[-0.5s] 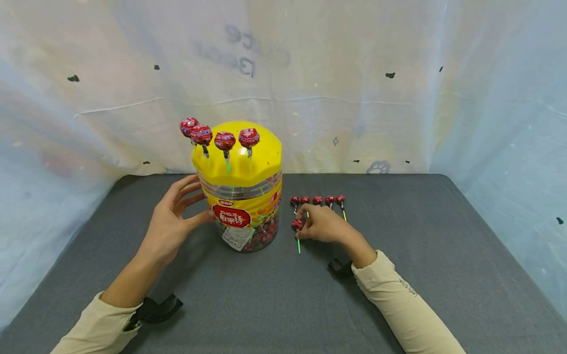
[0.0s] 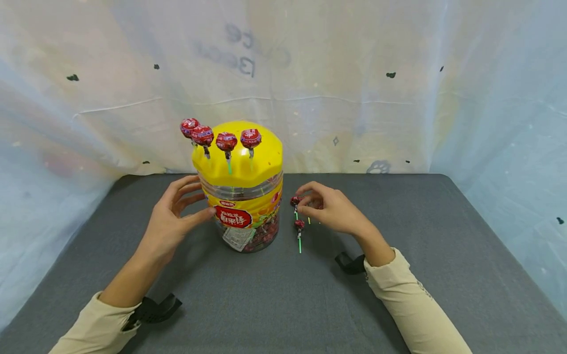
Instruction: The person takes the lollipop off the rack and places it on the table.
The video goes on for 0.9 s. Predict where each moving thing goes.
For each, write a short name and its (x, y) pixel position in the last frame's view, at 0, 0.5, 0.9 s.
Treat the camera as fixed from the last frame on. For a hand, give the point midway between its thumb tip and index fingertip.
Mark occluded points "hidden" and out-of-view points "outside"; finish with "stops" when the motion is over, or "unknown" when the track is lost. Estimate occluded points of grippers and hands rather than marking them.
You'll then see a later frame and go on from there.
right hand: (293, 205) (278, 197) (276, 197)

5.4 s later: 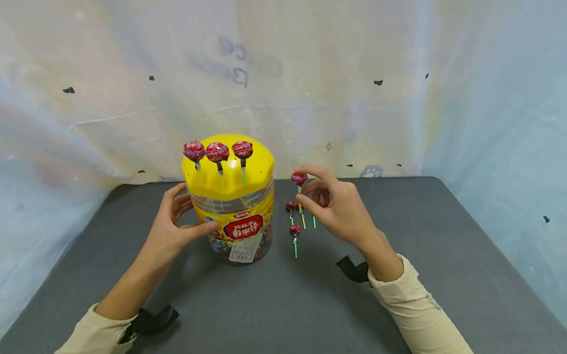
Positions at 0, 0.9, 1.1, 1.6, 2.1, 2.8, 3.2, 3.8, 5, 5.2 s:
red lollipop with yellow stick: (299, 183) (308, 198) (309, 200) (312, 208) (309, 214) (306, 226) (306, 230) (306, 234) (297, 241) (297, 241)
right hand: (294, 185) (302, 203) (303, 204) (306, 211) (304, 217) (299, 229) (300, 233) (301, 235) (282, 214) (273, 214)

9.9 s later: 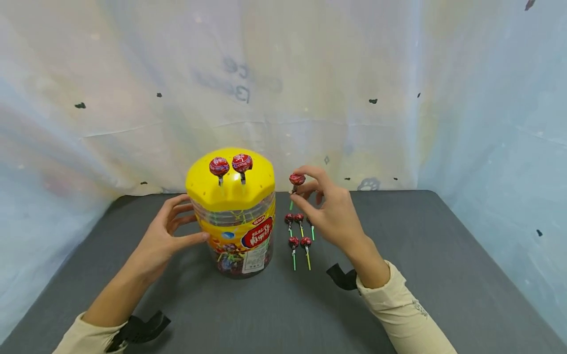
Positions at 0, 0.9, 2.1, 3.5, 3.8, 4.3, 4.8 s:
red lollipop with green stick: (296, 184) (322, 220) (319, 238) (317, 245) (316, 244) (316, 245) (304, 252)
right hand: (289, 187) (316, 223) (315, 243) (313, 249) (313, 248) (313, 247) (311, 242)

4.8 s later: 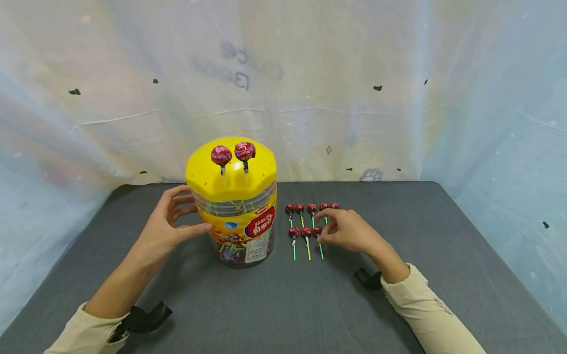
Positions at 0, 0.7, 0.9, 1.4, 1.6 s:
right hand: (313, 232) (289, 226) (288, 224) (268, 185) (254, 167)

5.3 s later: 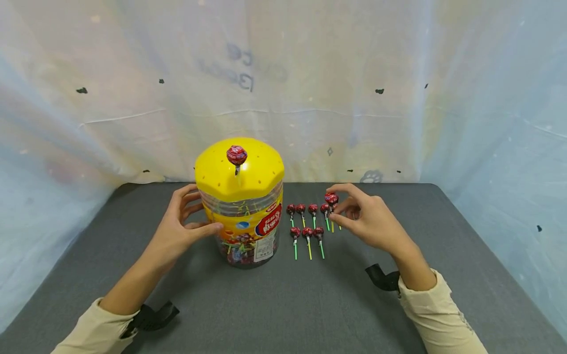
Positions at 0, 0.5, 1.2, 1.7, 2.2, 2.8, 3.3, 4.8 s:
red lollipop with yellow stick: (331, 204) (341, 203) (337, 218) (334, 225) (332, 232) stops
right hand: (326, 207) (336, 207) (333, 220) (330, 229) (328, 233) stops

